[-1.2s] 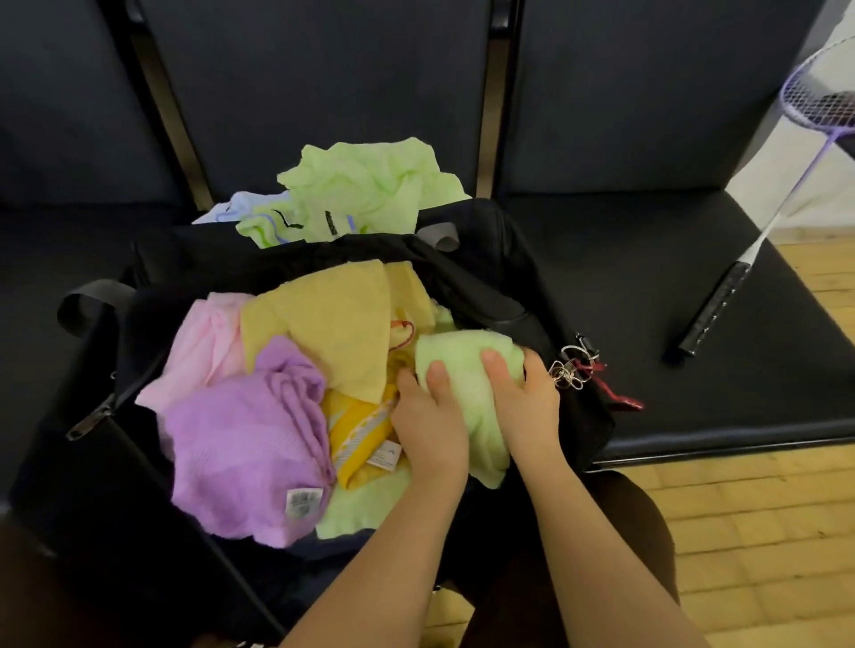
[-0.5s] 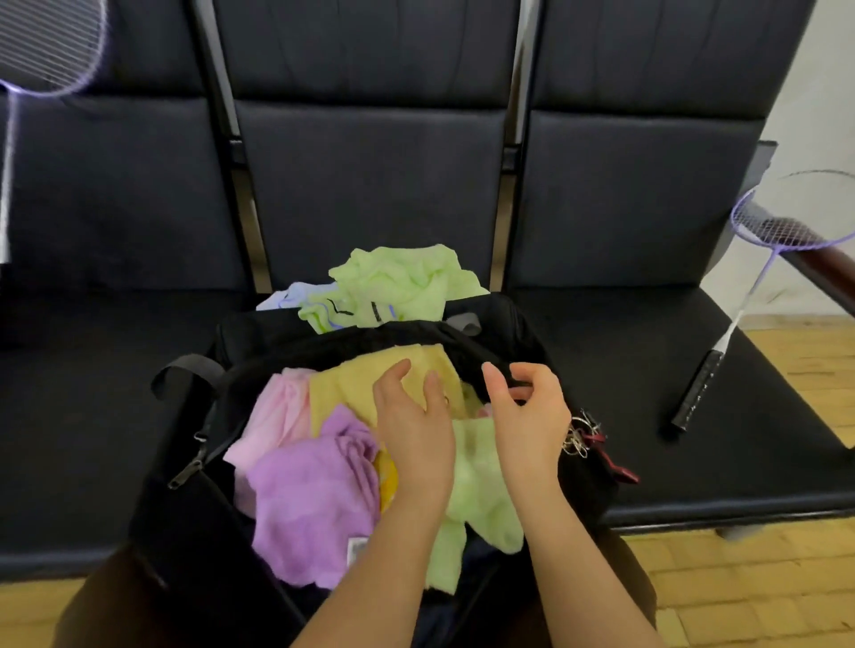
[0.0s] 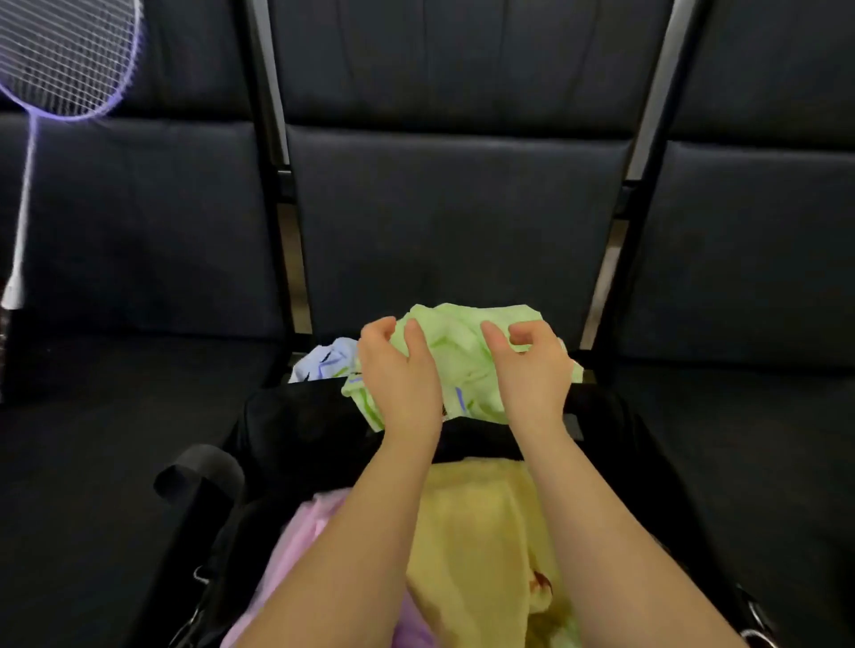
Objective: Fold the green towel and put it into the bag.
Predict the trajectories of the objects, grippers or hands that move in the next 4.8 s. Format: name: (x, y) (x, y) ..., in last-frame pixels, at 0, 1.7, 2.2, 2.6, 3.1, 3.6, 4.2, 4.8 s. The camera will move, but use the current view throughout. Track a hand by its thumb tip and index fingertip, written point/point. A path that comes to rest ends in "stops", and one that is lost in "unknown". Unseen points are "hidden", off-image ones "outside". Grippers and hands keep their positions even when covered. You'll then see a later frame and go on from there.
light green striped towel: (457, 361) outside outside outside outside outside outside outside
left hand: (407, 320)/(395, 316) outside/(409, 647) outside outside outside outside outside outside

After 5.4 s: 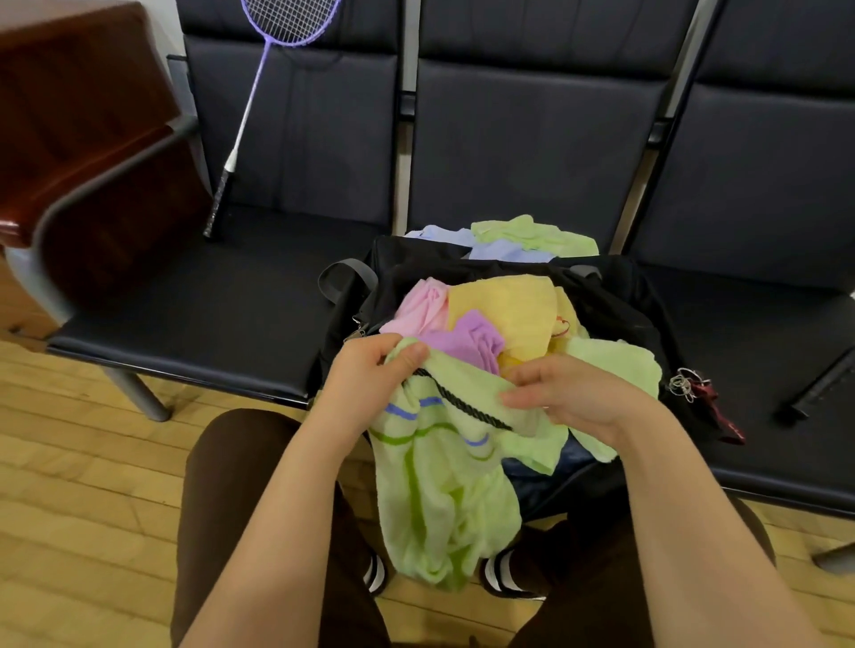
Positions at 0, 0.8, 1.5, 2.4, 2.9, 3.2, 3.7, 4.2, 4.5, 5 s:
light green striped towel: (444, 461) (455, 457) (454, 460) (553, 87) outside outside outside (539, 6) (573, 5) (527, 128)
left hand: (422, 342)/(399, 376) (448, 348)/(431, 371) (450, 338)/(460, 332) outside outside outside outside outside outside outside
right hand: (486, 405)/(491, 413) (466, 372)/(463, 374) (460, 336)/(434, 334) outside outside outside outside outside outside outside

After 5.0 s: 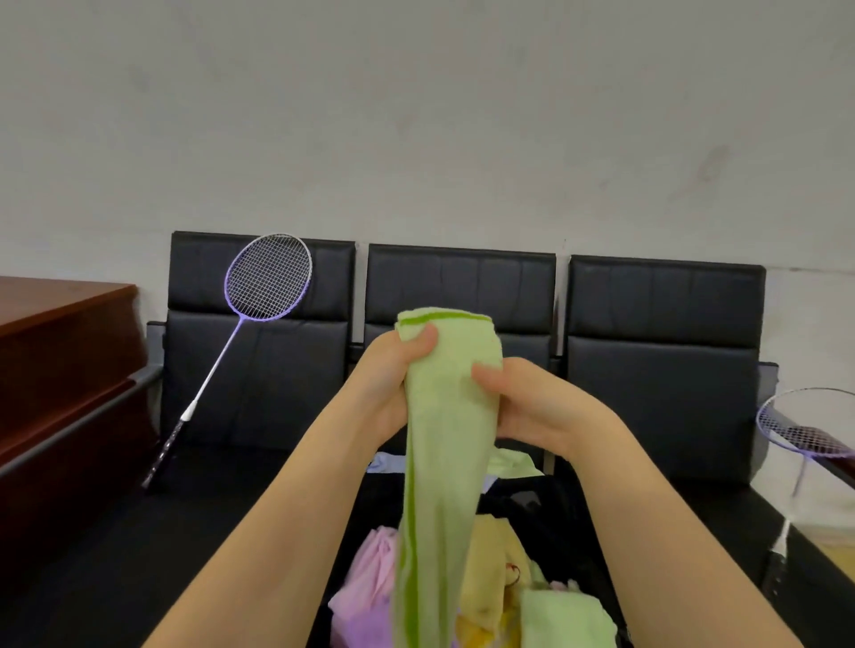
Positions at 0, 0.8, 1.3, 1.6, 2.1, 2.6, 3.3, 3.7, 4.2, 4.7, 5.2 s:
light green striped towel: (445, 468) (444, 496) (482, 414) (483, 434) (491, 451) (474, 482) (448, 467) (466, 494) (467, 474) (479, 529) (463, 550)
left hand: (435, 331)/(459, 334) (451, 372)/(461, 367) (468, 297)/(484, 280) (467, 301)/(446, 301) (465, 306)/(459, 314) (475, 359)/(476, 327) (468, 391)/(458, 329) (456, 378)/(446, 340) (453, 344)/(445, 334) (465, 474)/(476, 473) (445, 479)/(421, 477)
right hand: (448, 371)/(435, 378) (487, 330)/(448, 351) (483, 270)/(468, 275) (496, 274)/(480, 275) (514, 313)/(499, 303) (489, 355)/(487, 317) (476, 363)/(473, 324) (467, 383)/(469, 347) (468, 345)/(457, 344) (510, 370)/(476, 390) (468, 453)/(466, 429)

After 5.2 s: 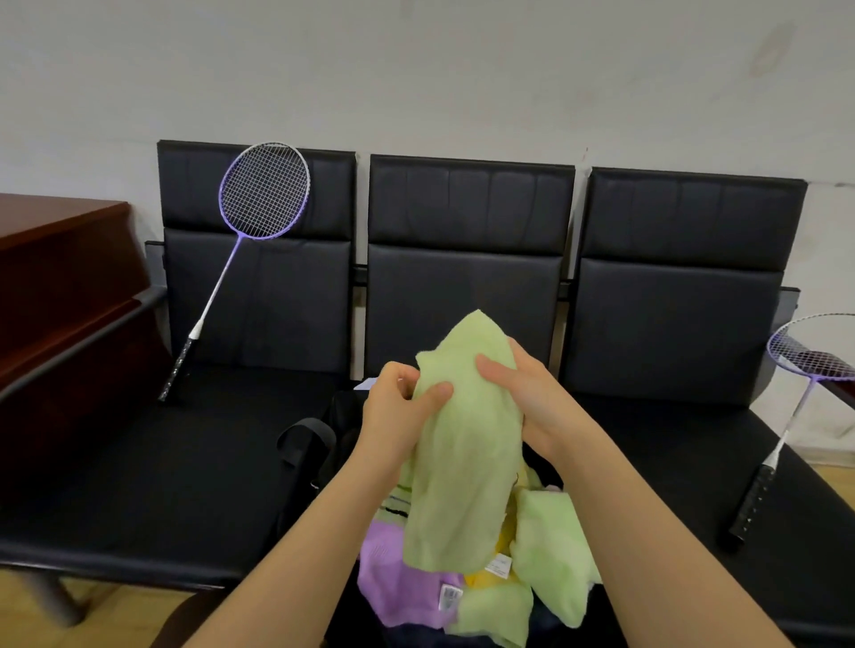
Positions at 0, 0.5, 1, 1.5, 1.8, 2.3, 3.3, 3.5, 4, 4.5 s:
light green striped towel: (464, 448) (470, 431) (477, 429) (476, 458) (456, 452) (465, 477) (454, 471) (435, 487) (444, 570) (447, 514)
left hand: (447, 384)/(423, 381) (438, 363)/(430, 369) (475, 387)/(436, 338) (472, 423)/(459, 361) (453, 415)/(445, 360) (463, 403)/(458, 401) (451, 453)/(461, 450) (426, 478)/(437, 468) (436, 542)/(420, 533) (424, 468)/(416, 481)
right hand: (472, 359)/(470, 337) (490, 351)/(489, 338) (489, 345)/(491, 333) (475, 383)/(471, 364) (455, 398)/(463, 368) (472, 407)/(468, 386) (461, 431)/(444, 438) (443, 451)/(440, 457) (444, 539)/(443, 525) (455, 480)/(469, 473)

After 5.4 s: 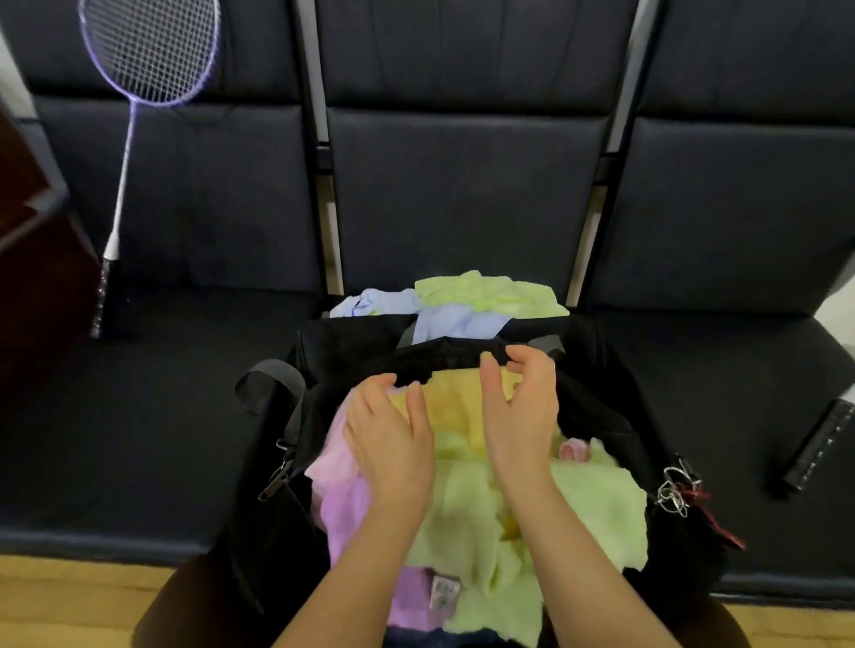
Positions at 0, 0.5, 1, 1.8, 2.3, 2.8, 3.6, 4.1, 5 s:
light green towel with tag: (489, 294) (476, 282) (481, 286) (446, 345) (449, 490) (439, 635) outside outside outside
left hand: (411, 382)/(396, 380) (445, 260)/(444, 267) (449, 266)/(426, 279) (452, 294)/(417, 296) (455, 387)/(413, 416) (455, 433)/(473, 453) (397, 588)/outside (418, 504)/(428, 481) (465, 457)/(458, 453)
right hand: (487, 356)/(503, 349) (480, 258)/(487, 266) (465, 282)/(455, 294) (451, 283)/(433, 300) (466, 338)/(446, 330) (444, 404)/(410, 404) outside/(359, 604) (464, 504)/(473, 591) (470, 481)/(463, 453)

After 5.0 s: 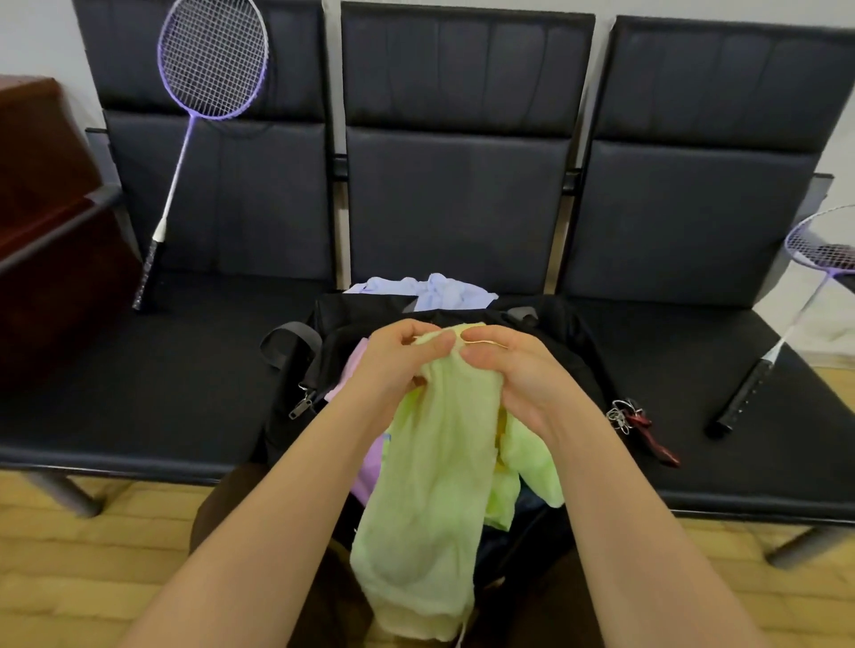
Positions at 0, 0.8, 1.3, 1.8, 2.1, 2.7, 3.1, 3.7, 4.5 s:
light green towel with tag: (434, 484) (427, 491) (434, 472) (439, 467) (428, 477) (435, 476) (437, 481) (430, 504) (419, 475)
left hand: (454, 336)/(449, 339) (456, 316)/(468, 378) (476, 319)/(449, 335) (421, 333)/(418, 350) (478, 317)/(466, 336) (442, 337)/(443, 352) (467, 353)/(460, 359) (426, 359)/(432, 378) (430, 307)/(452, 322)
right hand: (458, 353)/(453, 338) (461, 338)/(469, 305) (475, 334)/(450, 334) (515, 337)/(493, 328) (476, 349)/(455, 340) (477, 348)/(461, 348) (478, 349)/(457, 343) (437, 376)/(435, 384) (456, 393)/(438, 346)

